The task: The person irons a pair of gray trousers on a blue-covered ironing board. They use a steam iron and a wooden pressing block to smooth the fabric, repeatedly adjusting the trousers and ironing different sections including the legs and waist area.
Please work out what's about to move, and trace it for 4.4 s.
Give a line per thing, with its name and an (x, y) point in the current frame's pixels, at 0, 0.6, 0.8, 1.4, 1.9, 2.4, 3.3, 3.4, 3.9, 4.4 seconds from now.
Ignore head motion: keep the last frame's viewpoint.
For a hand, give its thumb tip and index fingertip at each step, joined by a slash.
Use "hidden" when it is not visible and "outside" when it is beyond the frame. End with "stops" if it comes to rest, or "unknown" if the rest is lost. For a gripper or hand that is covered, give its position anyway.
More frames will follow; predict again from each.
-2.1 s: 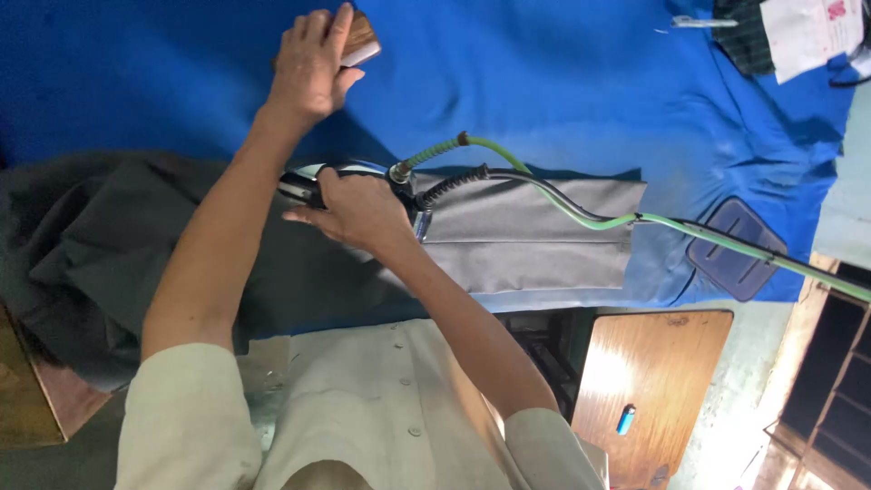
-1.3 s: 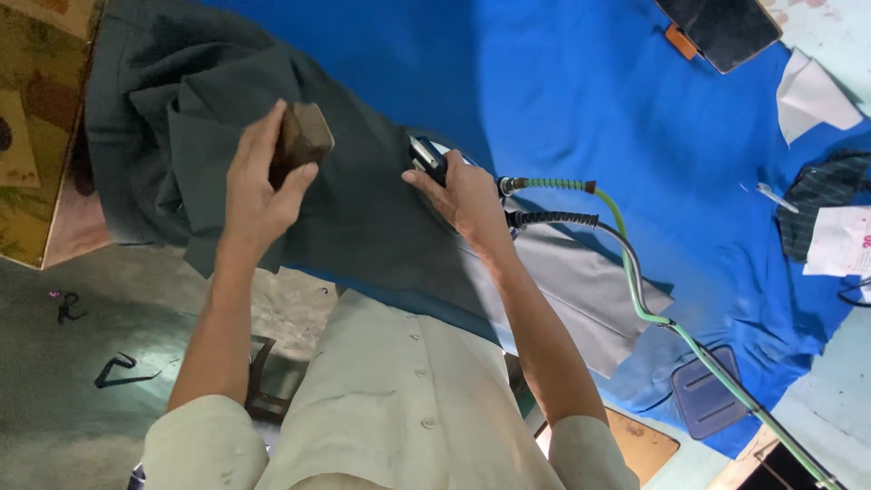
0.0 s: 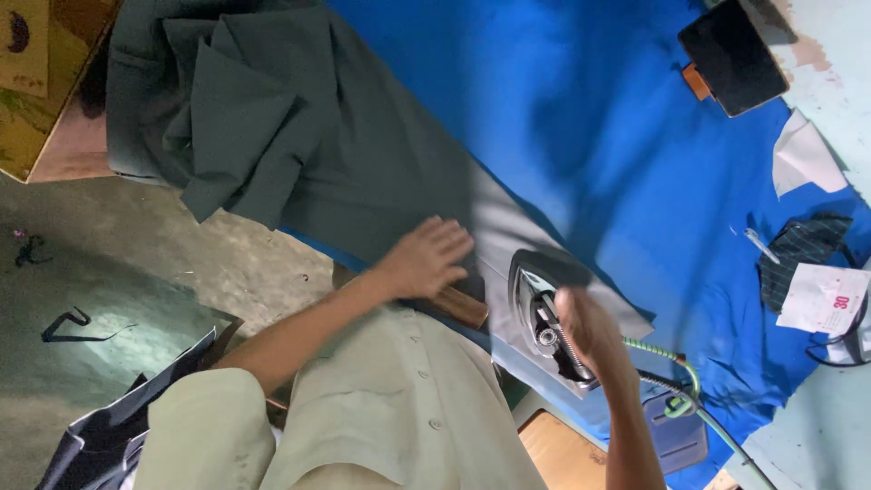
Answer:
steam iron: (551, 320) (542, 322) (542, 322) (542, 322) (547, 310) (479, 219) (444, 112) (445, 101) (441, 98) (436, 108)
wooden pressing block: (457, 304) (457, 304) (457, 304) (457, 304) (457, 304) (457, 304) (457, 304) (457, 304) (439, 298) (446, 286)
gray trousers: (361, 170) (328, 158) (330, 146) (349, 153) stops
left hand: (467, 277)/(472, 246) (400, 235)/(418, 207) (401, 229)/(417, 199) (419, 173)/(414, 151) (442, 207)/(444, 207) (398, 119)/(409, 87) (351, 86)/(355, 85) (353, 104)/(358, 104) (445, 315)/(452, 295) (465, 304)/(474, 300)
right hand: (550, 307)/(545, 293) (424, 132)/(442, 134) (435, 138)/(450, 130) (485, 183)/(498, 166) (530, 313)/(547, 308) (428, 226)/(462, 211) (392, 83)/(427, 109) (395, 73)/(429, 99) (390, 63)/(425, 88) (379, 77)/(424, 89)

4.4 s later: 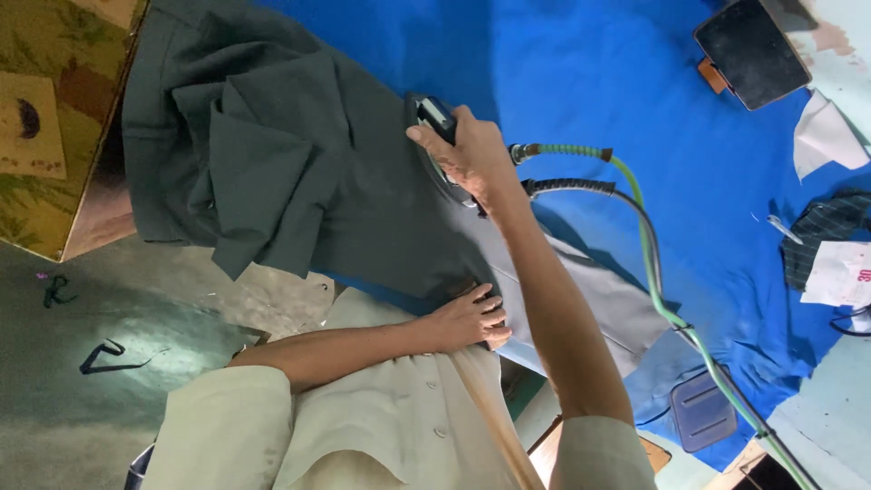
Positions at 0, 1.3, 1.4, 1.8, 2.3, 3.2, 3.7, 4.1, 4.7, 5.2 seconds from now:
steam iron: (460, 154) (489, 233) (510, 258) (620, 312) (645, 317) (618, 304) (562, 252) (522, 217) (517, 202) (524, 206)
wooden pressing block: (479, 310) (428, 153) (444, 167) (473, 188) (434, 80) (434, 80) (434, 80) (434, 80) (447, 60) (461, 60)
left hand: (502, 333)/(512, 329) (429, 168)/(463, 146) (442, 182)/(479, 166) (485, 205)/(512, 190) (534, 214)/(533, 198) (513, 207)/(507, 171) (480, 184)/(479, 167) (431, 131)/(434, 110) (464, 85)/(465, 36) (486, 83)/(483, 38)
right hand: (404, 136)/(446, 135) (445, 246)/(475, 233) (470, 271)/(497, 255) (594, 324)/(618, 316) (623, 336)/(636, 330) (585, 319)/(609, 305) (527, 267)/(549, 241) (485, 220)/(508, 202) (480, 200)/(507, 200) (483, 197)/(509, 204)

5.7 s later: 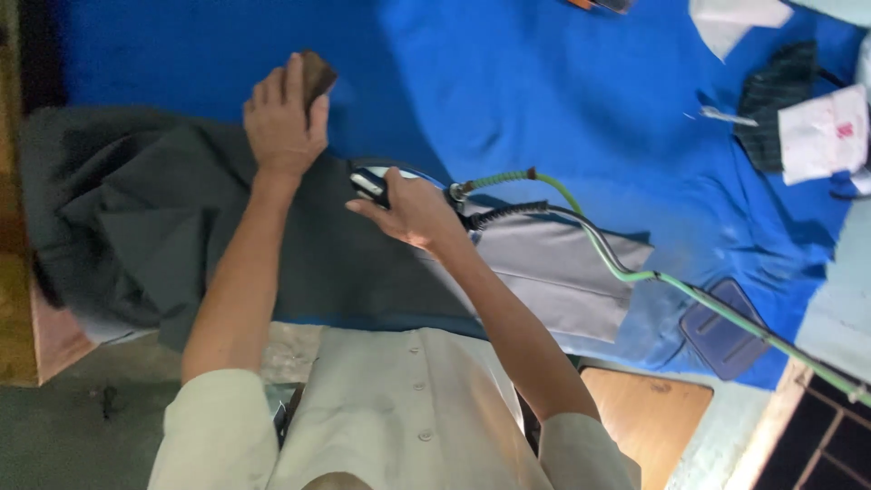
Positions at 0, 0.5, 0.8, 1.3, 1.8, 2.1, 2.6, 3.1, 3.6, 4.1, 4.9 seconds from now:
steam iron: (404, 197) (400, 211) (433, 231) (395, 196) (504, 237) (558, 244) (497, 238) (433, 204) (440, 198) (452, 204) (452, 207)
wooden pressing block: (302, 82) (296, 91) (301, 90) (304, 83) (389, 198) (415, 203) (341, 162) (332, 151) stops
left hand: (322, 94)/(296, 56) (316, 102)/(281, 62) (316, 101)/(280, 61) (320, 107)/(292, 59) (391, 213)/(415, 186) (424, 222)/(441, 191) (356, 182)/(355, 140) (350, 161)/(333, 126) (357, 163)/(344, 125) (367, 166)/(350, 127) (365, 168)/(347, 130)
right hand: (352, 209)/(390, 196) (351, 214)/(394, 203) (396, 249)/(422, 232) (343, 196)/(381, 196) (463, 260)/(495, 240) (523, 256)/(550, 238) (458, 272)/(483, 244) (386, 208)/(425, 205) (389, 207)/(427, 204) (396, 209)/(429, 202) (402, 210)/(429, 207)

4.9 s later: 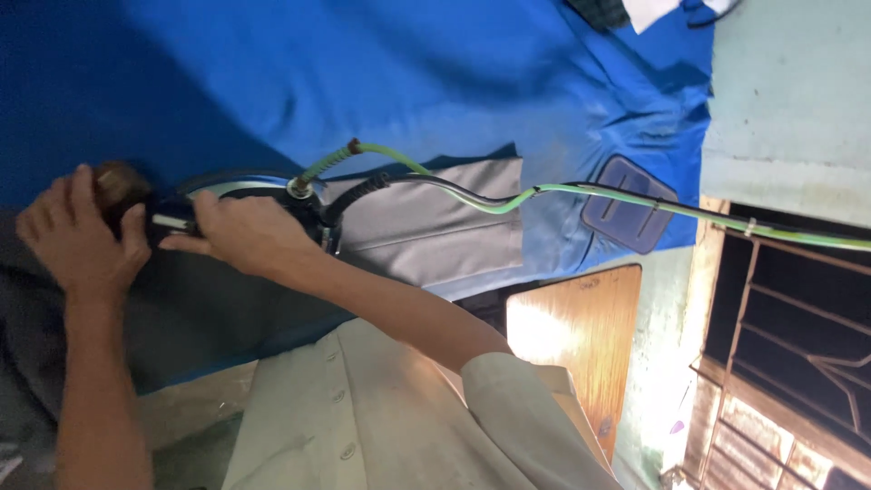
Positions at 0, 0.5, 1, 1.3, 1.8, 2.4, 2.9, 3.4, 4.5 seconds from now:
steam iron: (245, 215) (222, 225) (219, 235) (240, 249) (214, 232) (418, 202) (351, 222) (269, 213) (381, 211)
wooden pressing block: (106, 193) (79, 206) (65, 216) (71, 215) (71, 204) (223, 212) (190, 216) (155, 222) (248, 205)
left hand: (138, 204)/(84, 169) (124, 210)/(64, 172) (116, 217)/(54, 180) (113, 223)/(63, 184) (116, 212)/(60, 173) (254, 230)/(240, 191) (222, 231)/(195, 188) (193, 231)/(157, 193) (278, 223)/(262, 180)
right hand: (168, 248)/(218, 225) (150, 261)/(208, 228) (151, 263)/(212, 226) (208, 306)/(233, 252) (160, 279)/(209, 231) (392, 236)/(416, 202) (320, 264)/(340, 224) (214, 235)/(268, 210) (343, 243)/(378, 210)

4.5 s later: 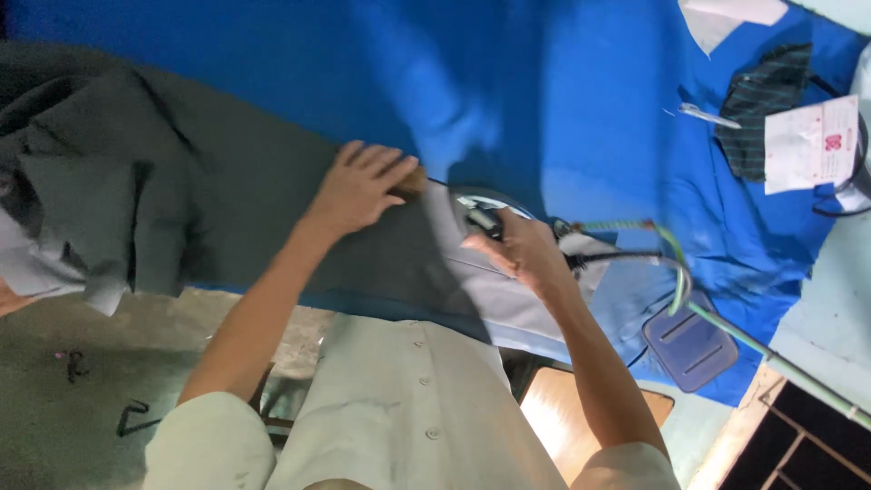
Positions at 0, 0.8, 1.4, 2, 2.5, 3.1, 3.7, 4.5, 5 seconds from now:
steam iron: (504, 231) (575, 256) (627, 245) (575, 252) (486, 208) (489, 207) (493, 211) (618, 253) (634, 252)
wooden pressing block: (392, 174) (461, 198) (493, 203) (437, 190) (383, 170) (386, 171) (385, 172) (508, 214) (555, 225)
left hand: (403, 200)/(417, 161) (469, 219)/(488, 186) (503, 226)/(515, 188) (449, 211)/(461, 174) (400, 185)/(401, 147) (403, 187)/(406, 148) (402, 189)/(408, 150) (513, 234)/(536, 205) (557, 245)/(581, 217)
right hand: (462, 242)/(498, 230) (541, 275)/(566, 258) (594, 242)/(622, 236) (530, 281)/(552, 248) (440, 217)/(476, 204) (440, 214)/(474, 199) (447, 218)/(477, 205) (583, 250)/(608, 246) (604, 239)/(625, 243)

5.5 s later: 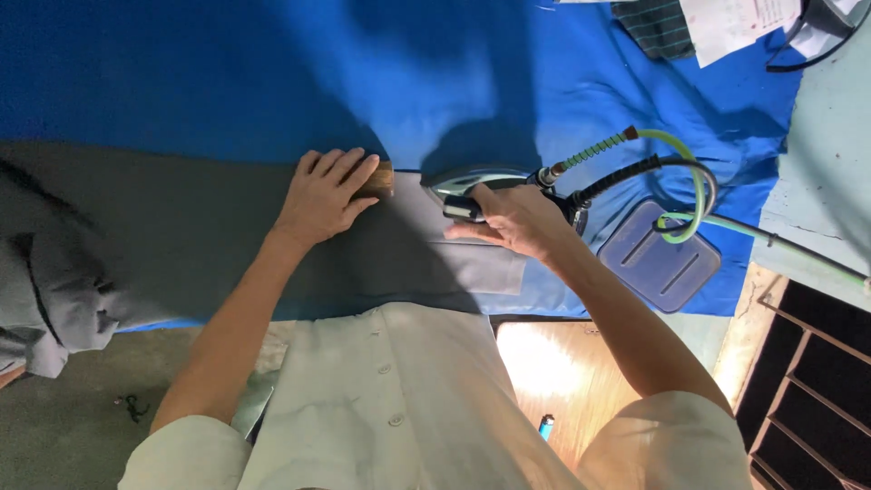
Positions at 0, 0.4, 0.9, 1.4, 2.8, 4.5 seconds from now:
steam iron: (501, 201) (521, 181) (541, 180) (561, 189) (631, 260) (633, 263)
wooden pressing block: (361, 177) (420, 184) (446, 186) (468, 187) (288, 170) (388, 31)
gray trousers: (218, 231) (218, 231) (218, 231) (218, 231) (218, 231) (213, 187)
left hand: (379, 198)/(381, 157) (441, 203)/(452, 165) (470, 203)/(488, 166) (491, 203)/(510, 170) (272, 203)/(263, 162) unknown
right hand: (452, 233)/(482, 208) (482, 179)/(518, 177) (517, 163)/(546, 173) (542, 165)/(570, 178) (691, 209)/(718, 232) (528, 265)/(529, 249)

